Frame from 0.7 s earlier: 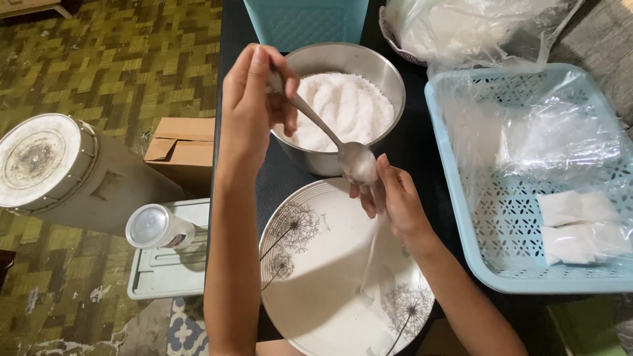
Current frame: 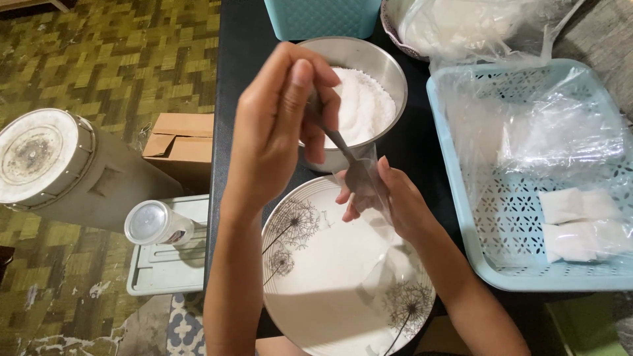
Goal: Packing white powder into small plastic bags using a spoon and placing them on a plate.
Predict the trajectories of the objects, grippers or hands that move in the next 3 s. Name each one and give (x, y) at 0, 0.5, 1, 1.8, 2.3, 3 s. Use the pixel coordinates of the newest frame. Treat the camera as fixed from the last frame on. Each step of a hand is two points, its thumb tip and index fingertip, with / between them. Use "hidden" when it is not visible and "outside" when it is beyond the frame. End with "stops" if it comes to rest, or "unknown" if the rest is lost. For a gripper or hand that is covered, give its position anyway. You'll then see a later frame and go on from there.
metal spoon: (339, 143) (268, 101) (267, 97) (282, 97) (291, 109) (302, 119)
left hand: (305, 65)/(329, 86) (144, 41)/(184, 43) (217, 44)/(242, 59) (196, 53)/(220, 58) (205, 42)/(228, 54) (225, 37)/(250, 54)

